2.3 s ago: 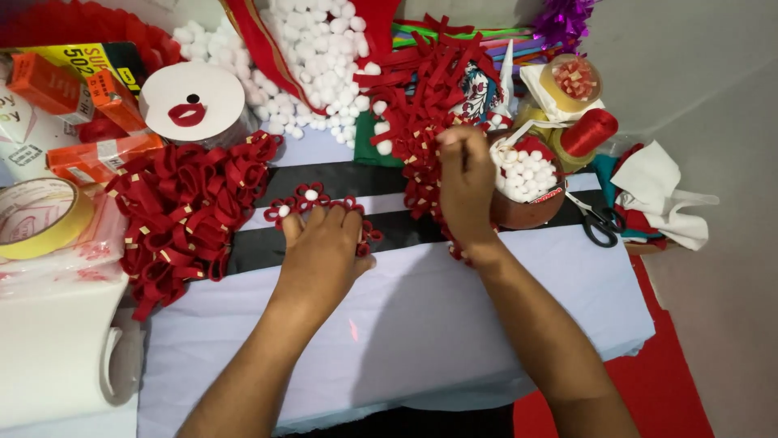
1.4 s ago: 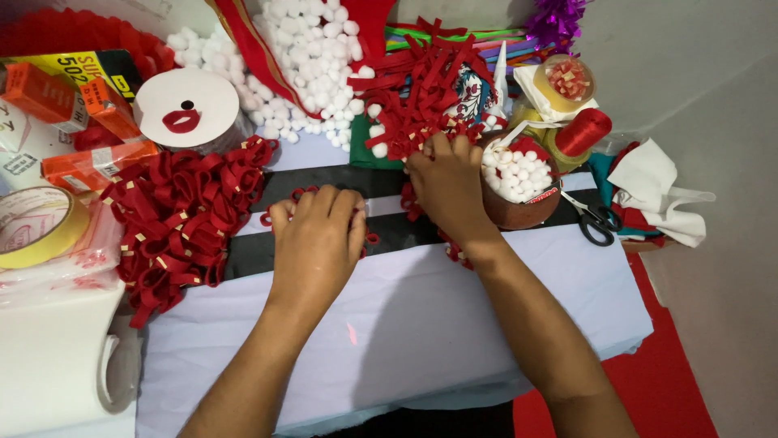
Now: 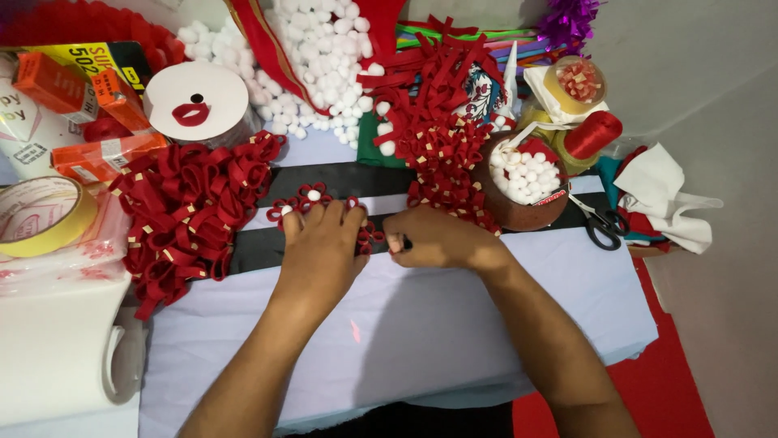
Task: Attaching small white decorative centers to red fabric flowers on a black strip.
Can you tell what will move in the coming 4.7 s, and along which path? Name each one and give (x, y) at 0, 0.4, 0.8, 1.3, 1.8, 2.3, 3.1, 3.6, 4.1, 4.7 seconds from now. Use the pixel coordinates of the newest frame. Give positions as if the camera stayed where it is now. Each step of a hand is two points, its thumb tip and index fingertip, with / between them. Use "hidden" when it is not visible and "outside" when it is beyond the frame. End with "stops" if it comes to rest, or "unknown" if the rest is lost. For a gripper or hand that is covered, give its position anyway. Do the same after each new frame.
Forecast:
small red fabric petal loop: (396, 242) (379, 249) stops
left hand: (358, 261)/(359, 224) (360, 260)/(354, 228) (356, 259)/(353, 231) (359, 259)/(356, 235) (362, 264)/(365, 219) (366, 261)/(366, 232) (376, 259)/(371, 221) (383, 222)/(377, 211) (376, 220)/(372, 212) (369, 213)/(365, 206)
right hand: (389, 256)/(401, 254) (372, 254)/(384, 249) (383, 252)/(389, 247) (377, 255)/(383, 251) (383, 237)/(388, 236) (382, 239)/(389, 239) (385, 195)/(386, 191) (533, 121)/(535, 122) (538, 177)/(534, 170) (513, 154)/(495, 141)

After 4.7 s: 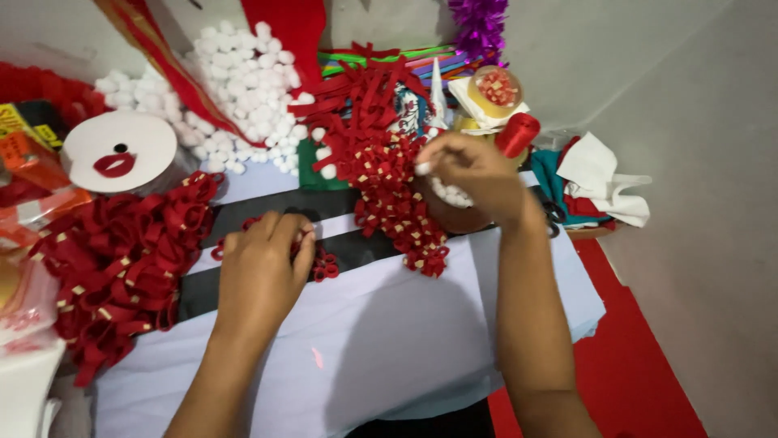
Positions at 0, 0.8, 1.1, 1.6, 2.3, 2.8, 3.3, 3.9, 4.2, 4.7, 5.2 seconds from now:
small white pom-pom: (423, 168) (318, 254) (321, 261) stops
small white pom-pom: hidden hidden hidden hidden hidden hidden hidden hidden hidden (321, 225) (272, 222)
left hand: (310, 238)/(305, 232) (282, 245)/(292, 241) (282, 247)/(291, 241) (279, 246)/(289, 245) (247, 226)/(257, 220) (262, 226)/(267, 223) (273, 229)/(276, 222) (273, 230)/(274, 219) (272, 230)/(275, 223) (329, 245)/(322, 215) (281, 236)/(278, 215)
right hand: (435, 163)/(417, 154) (323, 257)/(313, 249) (318, 267)/(314, 261) (322, 265)/(318, 261) (354, 198)/(349, 197) (422, 139)/(430, 131) (467, 148)/(478, 155) (461, 163)/(468, 160) (470, 130)/(475, 126) (328, 218)/(329, 214) (329, 206)/(330, 214)

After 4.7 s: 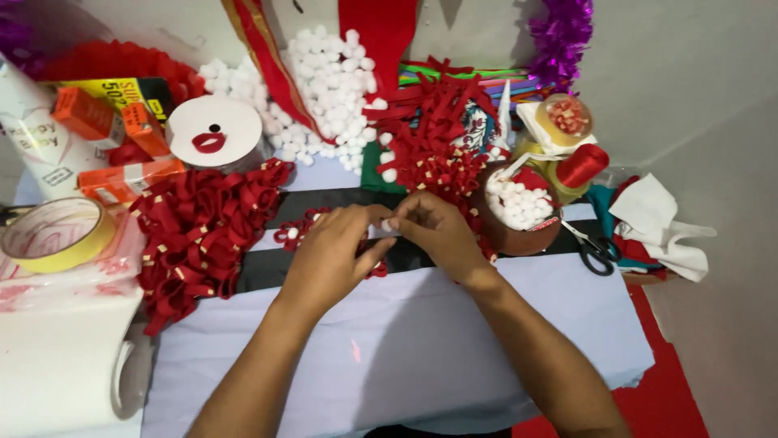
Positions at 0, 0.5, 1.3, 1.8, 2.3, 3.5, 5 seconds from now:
small white pom-pom: (388, 225) (343, 215) (352, 232) stops
left hand: (388, 245)/(387, 216) (342, 230)/(342, 210) (343, 243)/(349, 226) (330, 237)/(349, 231) (306, 199)/(325, 195) (378, 234)/(389, 209) (294, 188)/(298, 178)
right hand: (390, 220)/(391, 217) (394, 209)/(392, 216) (388, 216)/(388, 224) (389, 214)/(388, 223) (496, 177)/(489, 184) (390, 230)/(390, 219) (352, 210)/(347, 205)

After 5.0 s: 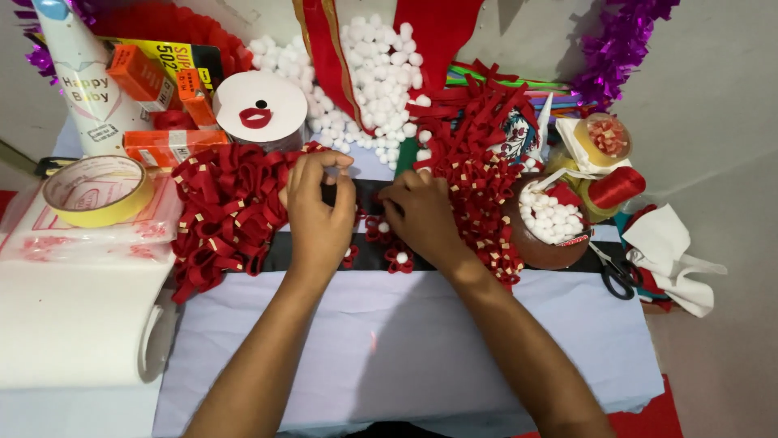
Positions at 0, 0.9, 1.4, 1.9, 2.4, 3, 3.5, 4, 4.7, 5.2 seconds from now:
small red fabric petal loop: hidden hidden hidden hidden hidden (416, 208) (404, 189) (407, 191) hidden hidden
left hand: (343, 177)/(349, 167) (357, 180)/(367, 176) (358, 181)/(367, 175) (360, 181)/(370, 175) (366, 186)/(376, 180) (411, 221)/(411, 201) (400, 203)/(395, 189) (386, 196)/(391, 193) (376, 208)/(379, 201) (382, 203)/(376, 200)
right hand: (386, 205)/(381, 200) (467, 203)/(476, 201) (456, 223)/(454, 222) (465, 208)/(462, 206) (451, 194)/(453, 191) (416, 201)/(412, 198) (410, 205)/(405, 195) (410, 200)/(409, 189) (411, 211)/(409, 211) (407, 210)/(405, 206)

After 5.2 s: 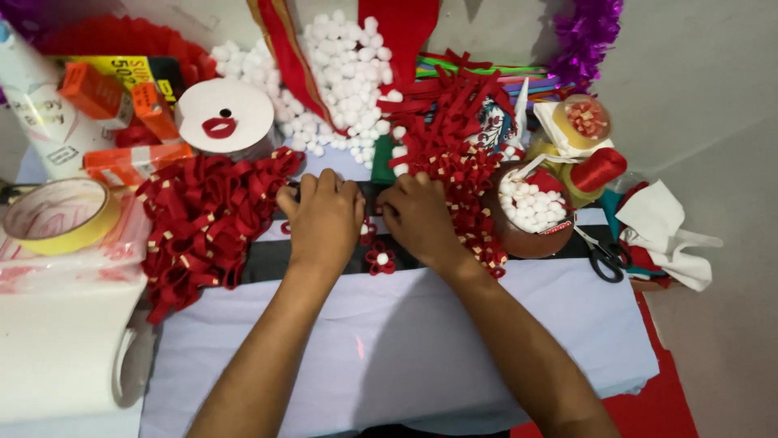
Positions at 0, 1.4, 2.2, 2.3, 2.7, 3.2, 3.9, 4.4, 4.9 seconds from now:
left hand: (358, 204)/(351, 202) (361, 205)/(358, 205) (357, 204)/(356, 204) (356, 203)/(357, 203) (359, 201)/(355, 197) (332, 184)/(338, 177) (341, 190)/(348, 189) (333, 192)/(344, 190) (335, 203)/(349, 193)
right hand: (385, 209)/(382, 206) (383, 197)/(379, 200) (383, 195)/(378, 199) (380, 199)/(378, 196) (399, 186)/(397, 185) (444, 161)/(443, 153) (402, 186)/(409, 199) (390, 203)/(390, 202) (389, 209)/(387, 205)

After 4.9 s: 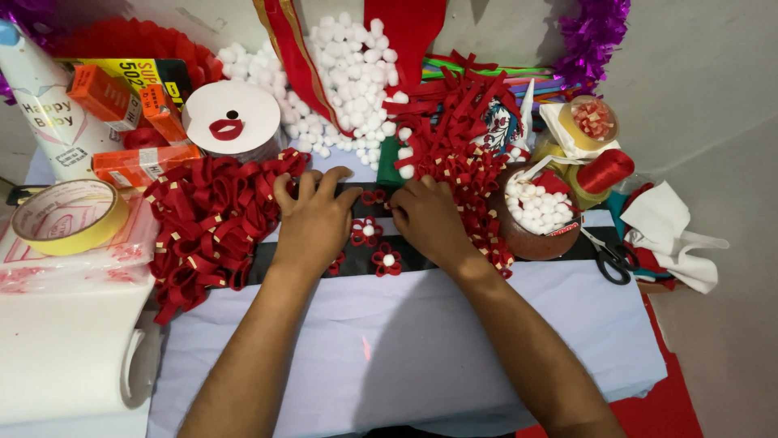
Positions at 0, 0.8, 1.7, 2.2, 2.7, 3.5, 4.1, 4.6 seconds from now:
small red fabric petal loop: hidden hidden hidden (420, 173) (393, 202) (389, 196) (382, 193) (372, 194)
left hand: (341, 205)/(355, 195) (342, 203)/(353, 193) (357, 196)/(365, 197) (366, 198)/(374, 193) (396, 212)/(396, 189) (380, 199)/(379, 191) (377, 194)/(372, 188) (341, 178)/(338, 175)
right hand: (395, 211)/(393, 206) (403, 202)/(398, 196) (429, 196)/(434, 189) (421, 172)/(419, 169) (401, 192)/(396, 196) (396, 188)/(392, 193) (393, 192)/(390, 189) (385, 214)/(370, 211)

